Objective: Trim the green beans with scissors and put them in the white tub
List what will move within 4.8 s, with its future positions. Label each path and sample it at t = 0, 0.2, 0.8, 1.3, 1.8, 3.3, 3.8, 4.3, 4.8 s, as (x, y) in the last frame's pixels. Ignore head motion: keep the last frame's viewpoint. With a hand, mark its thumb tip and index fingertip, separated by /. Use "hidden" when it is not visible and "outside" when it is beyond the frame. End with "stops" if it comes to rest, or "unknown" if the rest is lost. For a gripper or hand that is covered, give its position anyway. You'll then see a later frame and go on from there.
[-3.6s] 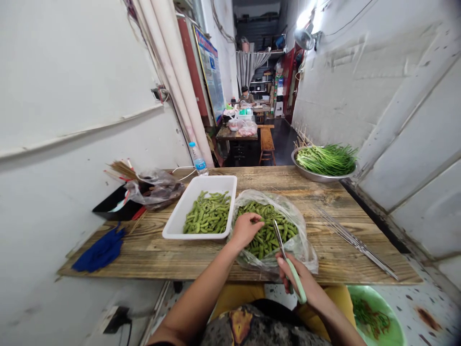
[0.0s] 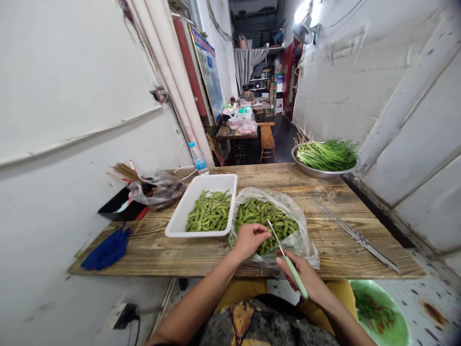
green bean pod: hidden hidden hidden hidden (262, 231) (264, 235) (223, 207) hidden hidden
left hand: (272, 235)/(269, 234) (271, 232)/(267, 232) (266, 226)/(260, 229) (265, 235)/(270, 231) (271, 230)/(273, 231) (269, 230)/(267, 235) (234, 208)/(233, 206) (251, 218)/(253, 216) (267, 233)/(269, 231)
right hand: (275, 261)/(274, 259) (274, 258)/(274, 258) (275, 253)/(278, 267) (285, 254)/(280, 254) (278, 260)/(276, 257) (275, 262)/(271, 254) (274, 262)/(274, 257) unknown

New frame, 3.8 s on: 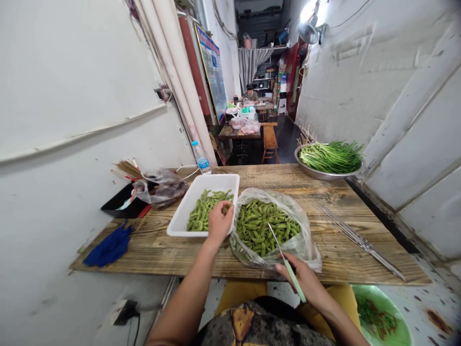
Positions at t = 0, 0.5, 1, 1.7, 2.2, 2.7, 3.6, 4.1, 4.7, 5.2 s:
left hand: (236, 209)/(236, 207) (253, 220)/(255, 217) (270, 235)/(271, 233) (272, 238)/(270, 235) (269, 226)/(260, 229) (235, 209)/(232, 202) (272, 234)/(270, 234) (267, 224)/(260, 224) (257, 219)/(253, 220) (257, 224)/(259, 222)

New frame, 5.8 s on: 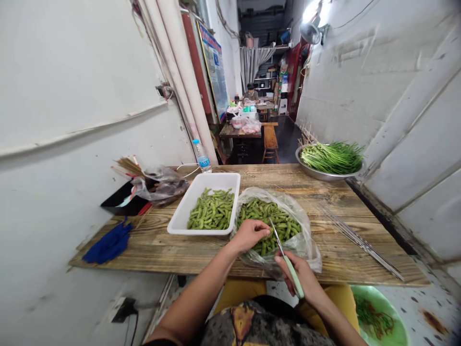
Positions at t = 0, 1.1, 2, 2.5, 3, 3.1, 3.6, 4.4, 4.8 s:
green bean pod: hidden hidden (265, 226) (263, 221) (273, 232) (273, 234) hidden hidden hidden
left hand: (272, 232)/(272, 233) (252, 216)/(254, 214) (270, 228)/(273, 228) (270, 223)/(267, 223) (272, 232)/(266, 232) (273, 233)/(268, 234) (240, 210)/(243, 204) (271, 232)/(271, 234) (271, 226)/(267, 225)

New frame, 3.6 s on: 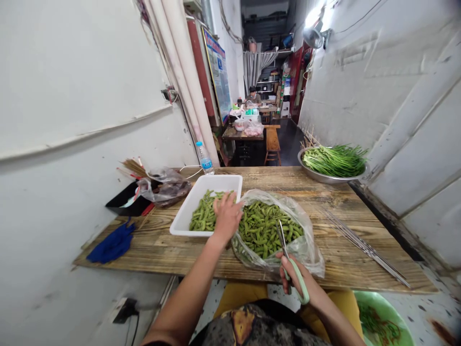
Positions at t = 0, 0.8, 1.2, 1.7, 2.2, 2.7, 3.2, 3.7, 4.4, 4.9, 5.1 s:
green bean pod: hidden (269, 233) (269, 229) (270, 233) (244, 213) hidden hidden hidden hidden hidden hidden
green bean pod: hidden hidden hidden hidden hidden hidden (262, 222) (265, 232) (270, 235) hidden hidden
left hand: (242, 212)/(245, 206) (273, 235)/(273, 237) (273, 228)/(268, 227) (275, 226)/(267, 231) (250, 213)/(248, 214) (263, 220)/(263, 222) (264, 224)/(265, 221) (271, 228)/(267, 225) (272, 231)/(269, 230) (259, 221)/(264, 220) (257, 217)/(266, 216)

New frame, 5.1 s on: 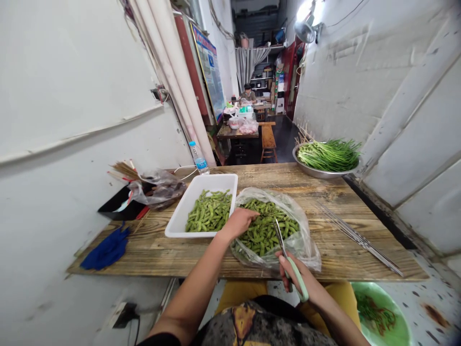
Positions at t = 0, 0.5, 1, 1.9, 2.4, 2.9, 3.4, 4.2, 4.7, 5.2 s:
green bean pod: hidden (264, 205) (266, 227) (266, 230) hidden hidden hidden hidden hidden hidden
green bean pod: hidden hidden hidden hidden hidden (262, 222) (267, 230) (267, 231) hidden hidden
left hand: (253, 215)/(262, 214) (265, 208)/(267, 209) (272, 227)/(271, 232) (269, 226)/(265, 227) (249, 209)/(250, 207) (265, 224)/(265, 221) (271, 232)/(270, 232) (270, 224)/(266, 229) (259, 210)/(258, 212) (265, 215)/(266, 215)

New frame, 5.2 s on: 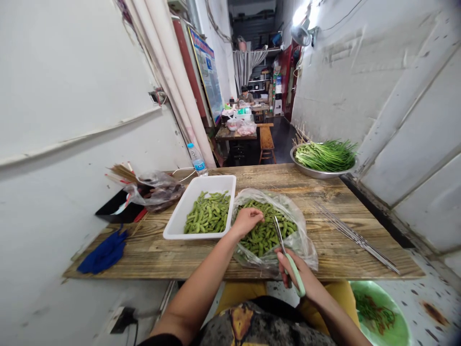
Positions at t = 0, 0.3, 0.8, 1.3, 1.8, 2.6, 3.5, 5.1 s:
green bean pod: (261, 216) (265, 228) (258, 225) hidden hidden hidden hidden hidden
left hand: (263, 216)/(264, 216) (270, 226)/(268, 230) (261, 221)/(260, 223) (258, 218)/(259, 217) (266, 224)/(268, 219) (269, 228)/(270, 234) (265, 224)/(261, 224) (270, 234)/(268, 243)

